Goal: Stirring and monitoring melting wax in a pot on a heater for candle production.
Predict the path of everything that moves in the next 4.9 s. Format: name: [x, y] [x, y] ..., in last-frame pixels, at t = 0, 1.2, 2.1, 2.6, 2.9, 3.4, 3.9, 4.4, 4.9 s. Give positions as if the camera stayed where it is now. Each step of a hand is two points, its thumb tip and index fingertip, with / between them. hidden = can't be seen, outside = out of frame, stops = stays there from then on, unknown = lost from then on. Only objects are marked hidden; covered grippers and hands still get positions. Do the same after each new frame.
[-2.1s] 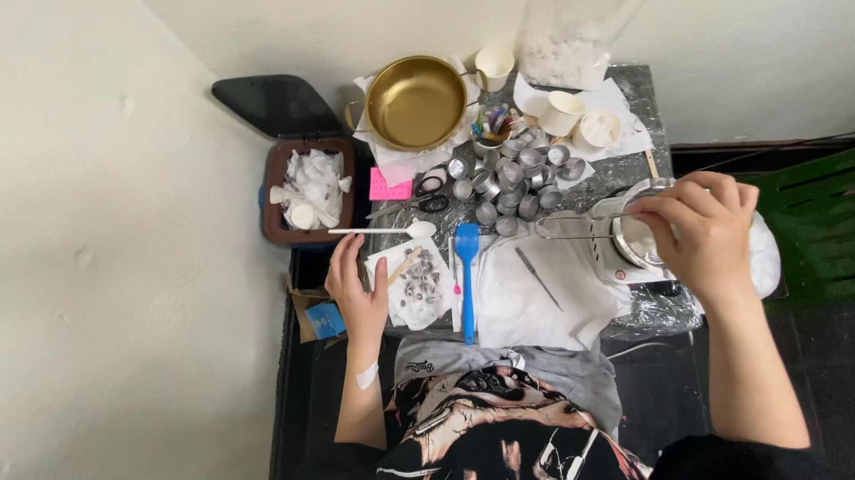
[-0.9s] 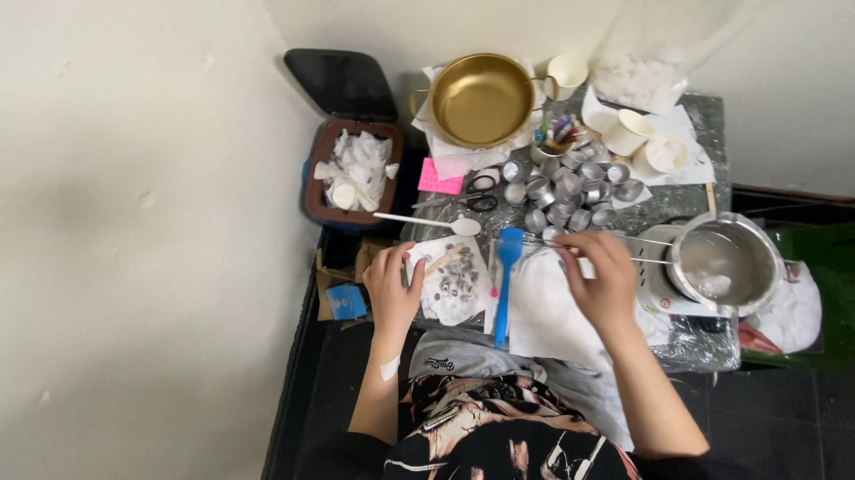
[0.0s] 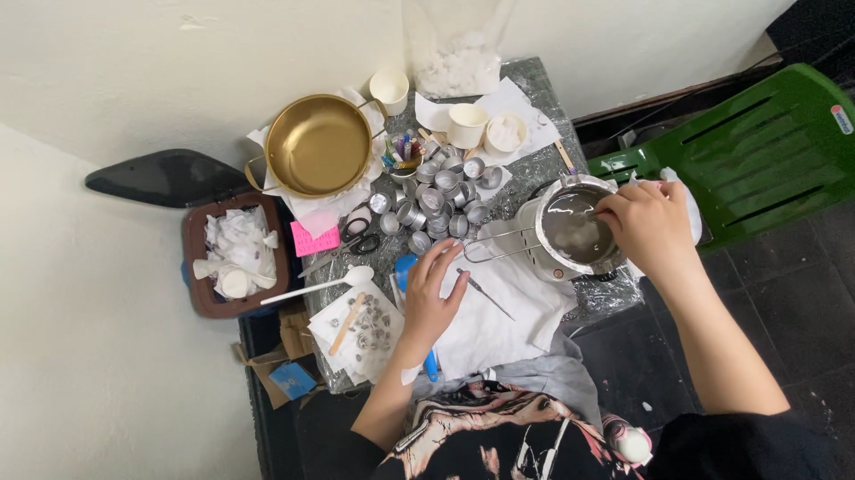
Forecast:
metal tweezers: [597, 216] [593, 204] [599, 205] [601, 209] [553, 209] [390, 301] [400, 309] [399, 311] [480, 284]
left hand: [467, 275]/[459, 247] [467, 275]/[462, 250] [459, 279]/[453, 257] [420, 278]/[409, 258] [347, 292]/[332, 276] [362, 320]/[359, 311] [358, 314]/[356, 310] [354, 320]/[348, 307] [332, 319]/[326, 308]
right hand: [602, 213]/[606, 210] [602, 199]/[602, 199] [611, 201]/[610, 200] [615, 204]/[616, 207] [565, 206]/[565, 209] [399, 297]/[394, 295] [410, 305]/[403, 300] [410, 310]/[403, 304] [495, 285]/[491, 277]

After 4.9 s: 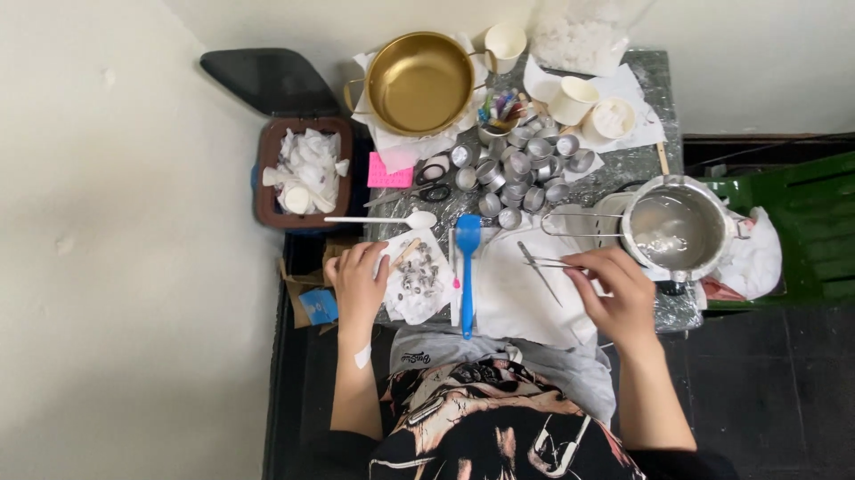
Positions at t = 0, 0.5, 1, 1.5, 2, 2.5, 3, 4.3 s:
metal tweezers: [553, 264] [675, 237] [686, 228] [701, 227] [674, 239] [666, 240] [689, 232] [731, 236]
left hand: [387, 258]/[384, 245] [469, 253]/[468, 235] [544, 243]/[548, 207] [552, 247]/[556, 216] [552, 246]/[557, 217] [551, 246]/[556, 216] [552, 246]/[557, 215] [540, 249]/[542, 214]
right hand: [568, 269]/[569, 260] [685, 242]/[688, 235] [694, 228]/[697, 223] [707, 230]/[713, 224] [687, 245]/[682, 239] [677, 247]/[670, 242] [701, 240]/[699, 230] [749, 238]/[749, 230]

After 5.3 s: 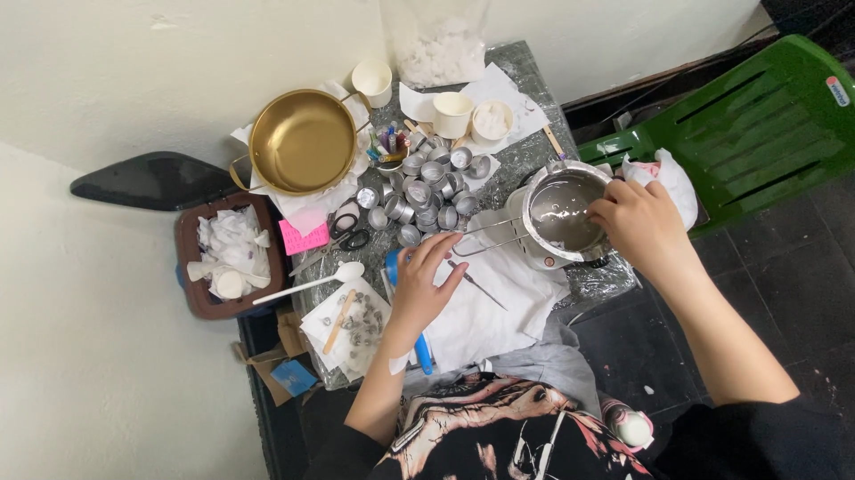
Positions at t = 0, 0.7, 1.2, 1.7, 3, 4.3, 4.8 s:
metal tweezers: [586, 217] [568, 201] [592, 199] [594, 212] [584, 218] [589, 215] [592, 214]
right hand: [595, 220]/[595, 212] [585, 210]/[576, 197] [603, 202]/[604, 194] [599, 210]/[603, 206] [594, 224]/[592, 215] [606, 215]/[598, 210] [610, 213]/[602, 206]

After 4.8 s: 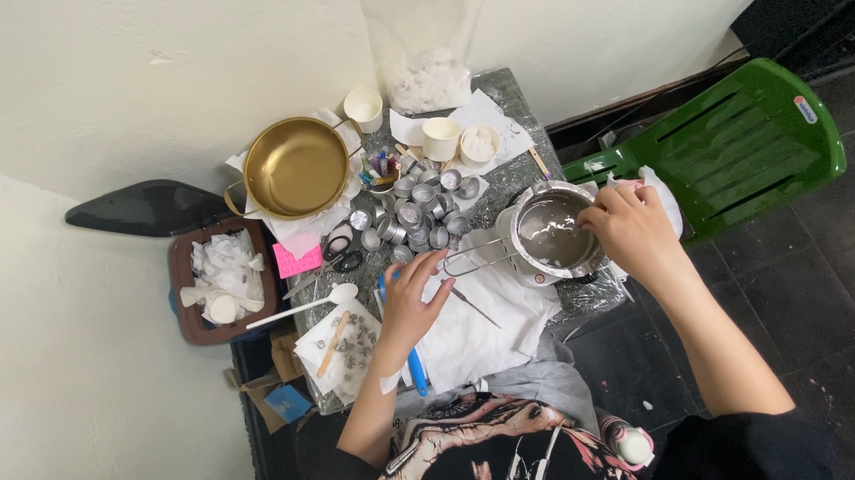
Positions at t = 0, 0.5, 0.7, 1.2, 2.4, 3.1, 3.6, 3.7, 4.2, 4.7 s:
metal tweezers: [577, 228] [590, 218] [600, 219] [610, 219] [531, 226] [394, 319] [395, 305] [396, 301] [427, 284] [410, 294]
wooden craft stick: [333, 345] [333, 345] [333, 345] [333, 345] [333, 345] [333, 345] [333, 345] [315, 330] stops
left hand: [454, 281]/[446, 252] [452, 283]/[444, 254] [450, 283]/[442, 254] [441, 290]/[430, 262] [376, 319]/[359, 297] [332, 350]/[317, 335] [329, 346]/[318, 330] [328, 347]/[318, 329] [329, 343]/[316, 327] [329, 341]/[310, 324]
right hand: [595, 226]/[587, 220] [611, 215]/[597, 210] [626, 212]/[612, 207] [627, 206]/[626, 202] [551, 217]/[549, 219] [406, 313]/[400, 313] [404, 303]/[397, 298] [403, 301]/[398, 297] [424, 291]/[431, 289] [400, 308]/[412, 295]

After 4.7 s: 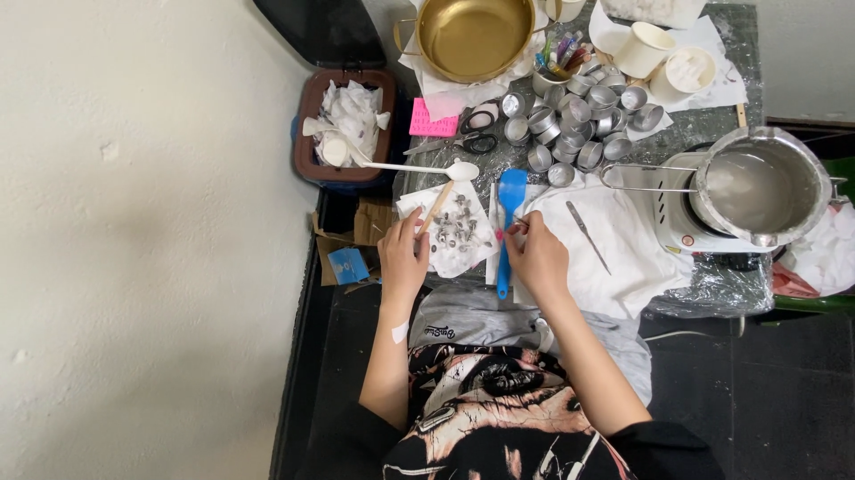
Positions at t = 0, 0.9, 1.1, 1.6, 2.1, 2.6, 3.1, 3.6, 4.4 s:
metal tweezers: [521, 227] [521, 195] [527, 192] [569, 215] [627, 239] [650, 247] outside [659, 293] [802, 243]
thin metal pin: [490, 200] [490, 200] [488, 199] [515, 199] [553, 215] [569, 216] [801, 246] [621, 217] [625, 198]
wooden craft stick: [437, 205] [432, 224] stops
left hand: [426, 234]/[419, 210] [484, 198]/[482, 192] [482, 198]/[480, 190] [508, 193]/[502, 188] [541, 204]/[541, 198] [549, 196]/[546, 189] [734, 189]/[736, 180] [606, 246]/[611, 243] [604, 224]/[607, 219]
right hand: [505, 236]/[523, 229] [499, 224]/[520, 212] [504, 217]/[524, 208] [524, 223]/[551, 228] [557, 246]/[593, 249] [573, 248]/[609, 254] [778, 277]/[816, 317] [603, 279]/[637, 288] [825, 257]/[834, 247]

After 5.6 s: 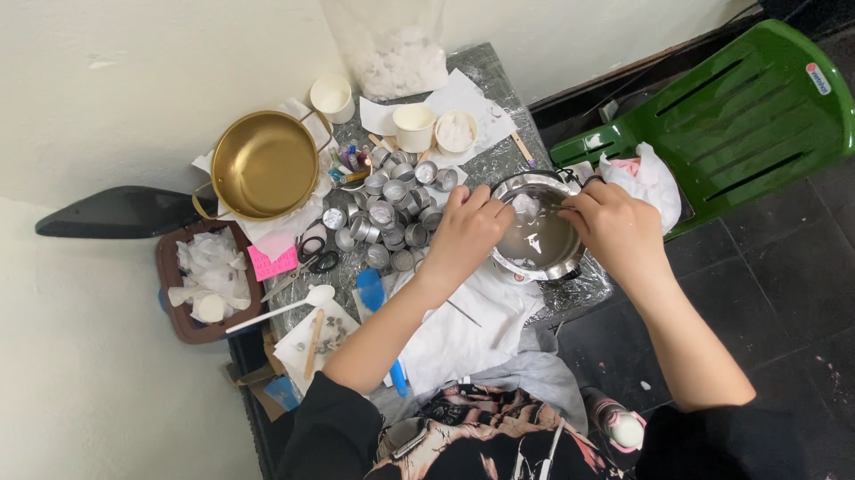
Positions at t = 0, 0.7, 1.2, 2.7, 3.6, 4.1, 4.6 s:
metal tweezers: [560, 209] [561, 213] [564, 209] [568, 213] [584, 219] [585, 213] [351, 336]
thin metal pin: [516, 220] [521, 221] [523, 222] [501, 240] [469, 249] [444, 263] [278, 349]
left hand: [495, 219]/[501, 219] [498, 224]/[510, 217] [505, 231]/[508, 222] [489, 246]/[483, 239] [456, 264]/[452, 258] [430, 277]/[426, 268] [270, 365]/[263, 361]
right hand: [562, 212]/[572, 207] [564, 214]/[574, 211] [569, 207]/[580, 204] [573, 211]/[578, 201] [599, 216]/[611, 214] [606, 214]/[616, 216] [366, 328]/[367, 325]

